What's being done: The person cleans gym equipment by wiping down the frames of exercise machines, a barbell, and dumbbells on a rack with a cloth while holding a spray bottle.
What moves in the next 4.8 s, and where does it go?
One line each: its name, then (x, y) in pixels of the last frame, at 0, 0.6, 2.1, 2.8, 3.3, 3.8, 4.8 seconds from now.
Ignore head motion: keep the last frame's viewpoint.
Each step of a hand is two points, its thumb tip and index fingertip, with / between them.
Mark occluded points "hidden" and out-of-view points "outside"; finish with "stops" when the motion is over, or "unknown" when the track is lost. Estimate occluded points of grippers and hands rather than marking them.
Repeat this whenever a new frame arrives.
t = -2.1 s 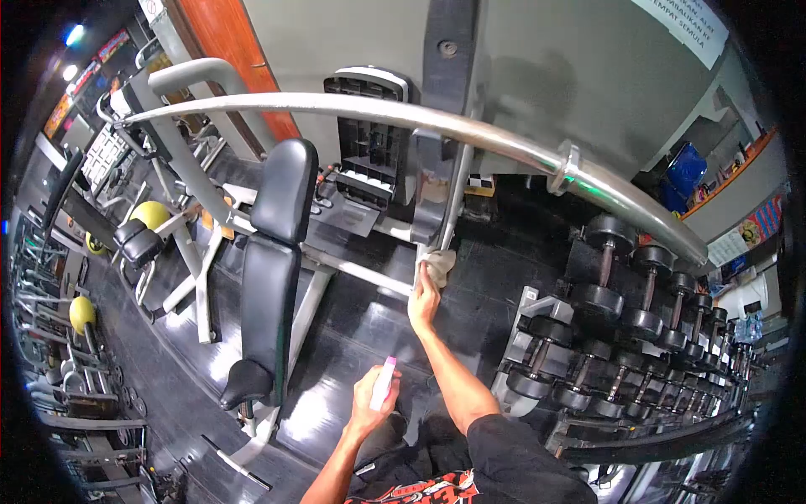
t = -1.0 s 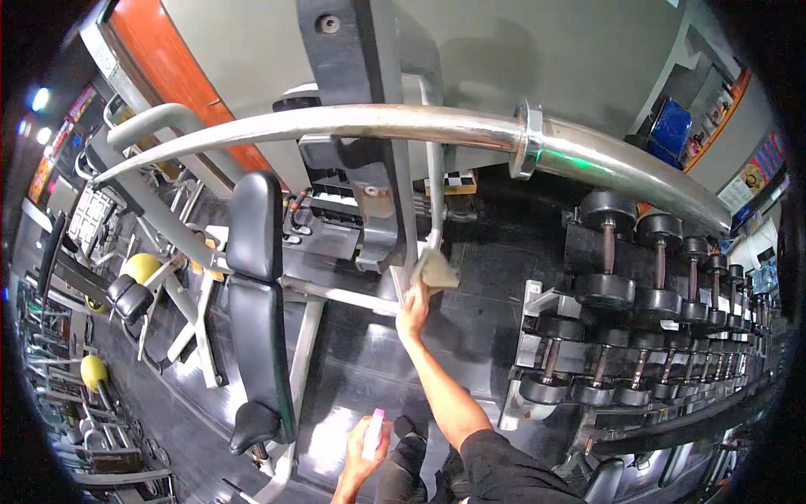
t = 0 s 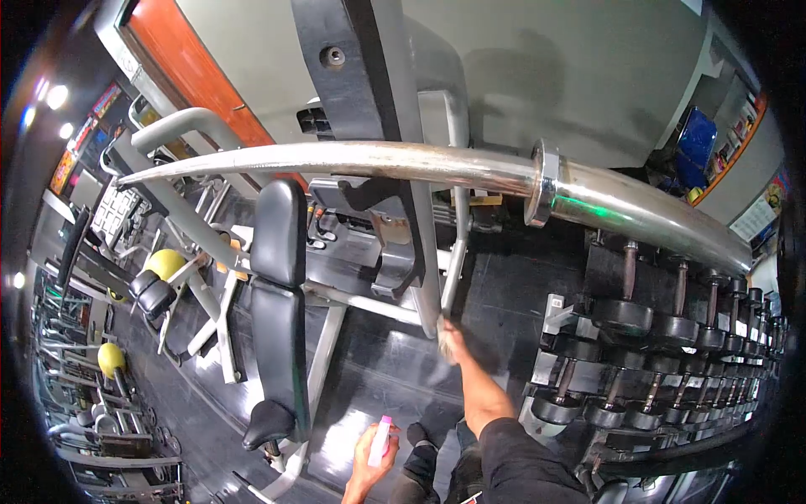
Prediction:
beige cleaning cloth: (446, 343) (434, 309) outside (590, 458) (638, 364) (645, 286) (681, 288)
spray bottle with pink nozzle: (380, 441) (362, 459) outside (482, 438) (533, 339) (575, 251) (624, 235)
left hand: (395, 440)/(394, 431) (375, 459)/(376, 451) outside (501, 446)/(508, 426) (554, 349)/(554, 337) (577, 267)/(582, 261) (628, 239)/(623, 240)
right hand: (443, 324)/(441, 315) (418, 325)/(417, 306) outside/(505, 490) (603, 460)/(618, 438) (646, 378)/(652, 362) (646, 328)/(659, 322) (704, 288)/(698, 280)

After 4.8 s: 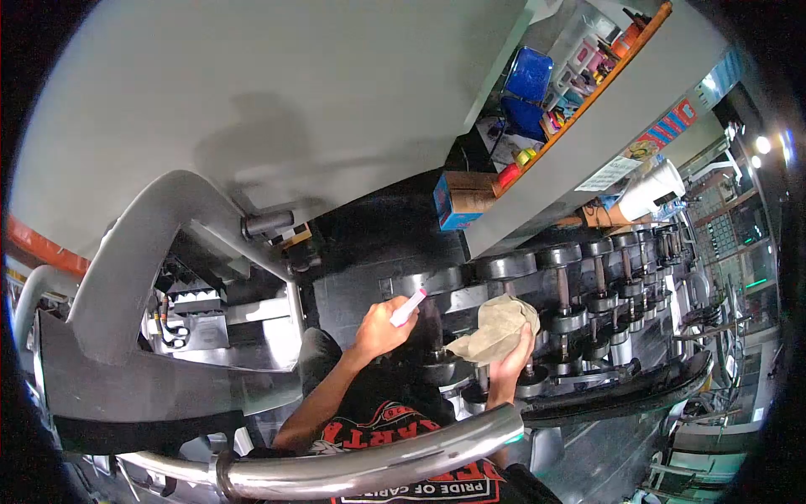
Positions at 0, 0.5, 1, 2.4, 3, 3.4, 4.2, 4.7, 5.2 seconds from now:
beige cleaning cloth: (499, 329) (438, 277) (460, 267) (423, 280) (427, 250) (449, 247) (440, 271) (449, 317) (435, 311)
spray bottle with pink nozzle: (408, 307) (383, 312) (356, 326) (339, 338) (345, 353) (342, 357) (347, 348) (356, 350) (348, 348)
left hand: (413, 313)/(409, 313) (396, 319)/(395, 316) (374, 330)/(371, 326) (357, 340)/(354, 336) (364, 354)/(360, 349) (361, 360)/(358, 354) (366, 350)/(362, 344) (374, 356)/(371, 350) (366, 353)/(363, 345)
right hand: (529, 325)/(522, 310) (424, 292)/(421, 275) (463, 267)/(464, 259) (420, 309)/(407, 301) (427, 253)/(426, 250) (437, 243)/(428, 241) (446, 294)/(434, 286) (453, 296)/(446, 297) (451, 304)/(457, 290)

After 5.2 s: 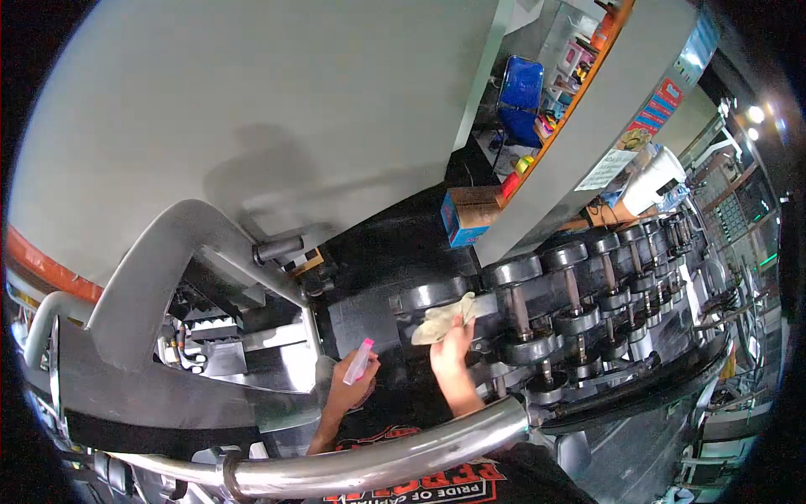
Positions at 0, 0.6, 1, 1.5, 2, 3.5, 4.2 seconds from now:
beige cleaning cloth: (443, 321) (390, 321) (473, 314) (442, 292) (434, 297) (450, 327) (488, 339)
right hand: (458, 313)/(464, 299) (414, 317)/(406, 306) (496, 307)/(486, 297) (426, 320)/(419, 301) (431, 316)/(419, 306) (459, 333)/(457, 329) (484, 338)/(482, 335)

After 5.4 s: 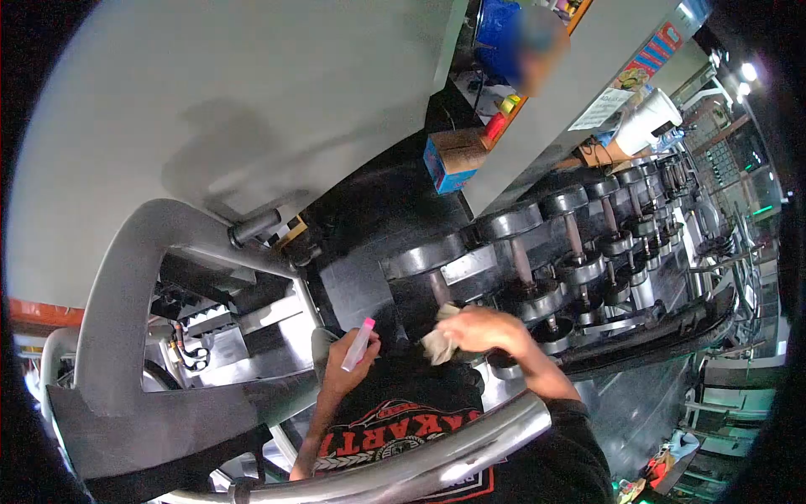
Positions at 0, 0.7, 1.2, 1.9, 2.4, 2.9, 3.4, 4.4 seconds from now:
beige cleaning cloth: (441, 339) (445, 276) (495, 314) (498, 440) (529, 414) (545, 393) (478, 339) (448, 330)
spray bottle with pink nozzle: (359, 344) (354, 353) (377, 380) (399, 431) (433, 419) (455, 389) (445, 406) (430, 435)
left hand: (377, 345)/(374, 338) (373, 356)/(371, 348) (392, 389)/(390, 379) (414, 441)/(410, 432) (445, 426)/(442, 417) (464, 394)/(460, 386) (459, 406)/(454, 400) (445, 426)/(440, 423)
right hand: (448, 335)/(446, 334) (465, 291)/(454, 282) (512, 320)/(508, 308) (541, 435)/(527, 418) (562, 410)/(556, 390) (571, 387)/(566, 368) (488, 355)/(485, 344) (422, 364)/(411, 353)

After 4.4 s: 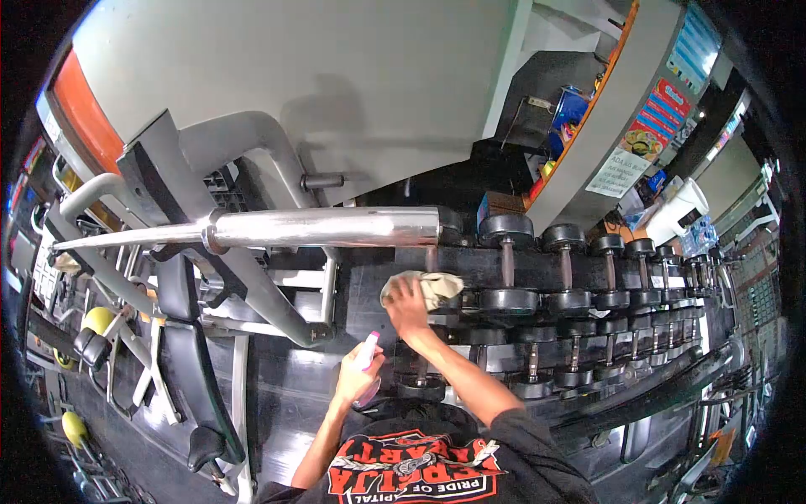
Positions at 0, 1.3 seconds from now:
beige cleaning cloth: (426, 289) (414, 323)
right hand: (393, 307)/(388, 296) (440, 313)/(428, 307)

